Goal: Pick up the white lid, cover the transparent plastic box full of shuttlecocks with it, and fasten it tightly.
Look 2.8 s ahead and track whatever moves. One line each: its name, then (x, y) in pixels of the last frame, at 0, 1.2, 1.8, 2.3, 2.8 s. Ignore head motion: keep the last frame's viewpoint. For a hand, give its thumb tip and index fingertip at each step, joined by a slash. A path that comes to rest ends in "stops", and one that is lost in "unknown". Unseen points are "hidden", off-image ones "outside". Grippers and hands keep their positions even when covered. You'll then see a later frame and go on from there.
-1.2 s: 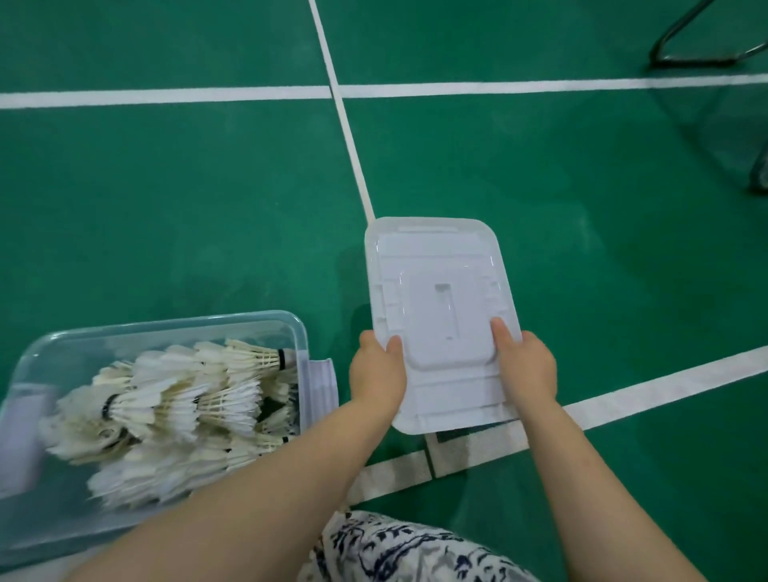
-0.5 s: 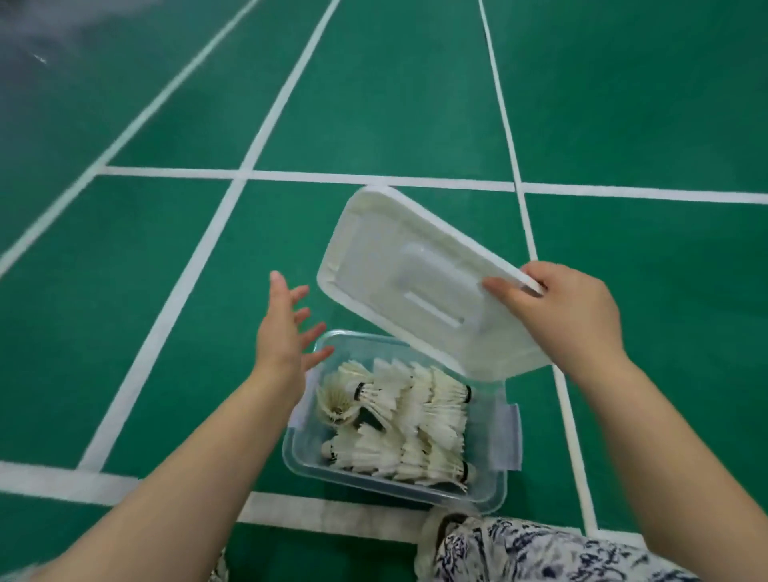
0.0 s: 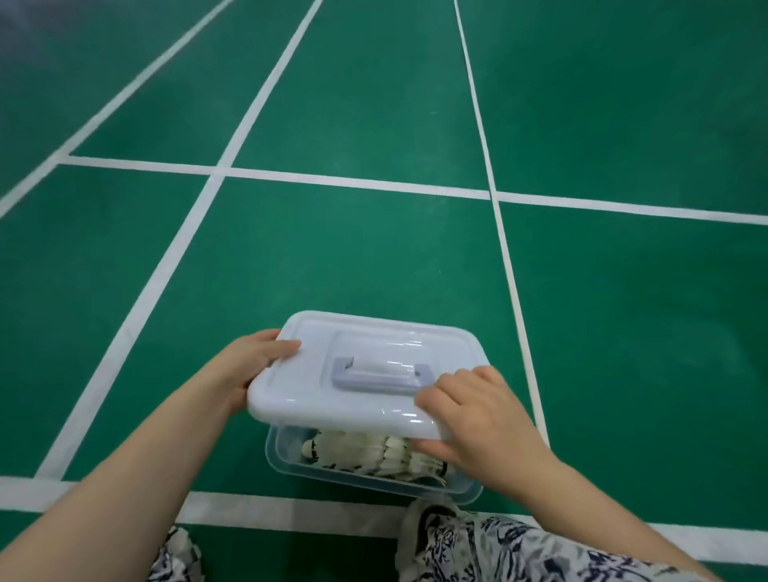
white plastic lid with handle: (372, 372) (386, 403) (383, 404) (383, 402) (386, 376)
transparent plastic box of shuttlecocks: (374, 450) (374, 450) (374, 450) (384, 418) (388, 392)
left hand: (298, 349)/(302, 346) (297, 366)/(296, 363) (303, 363)/(294, 348) (304, 365)/(282, 372) (305, 345)/(291, 361)
right hand: (410, 455)/(425, 410) (407, 489)/(407, 440) (463, 387)/(484, 358) (468, 384)/(485, 388) (470, 353)/(473, 352)

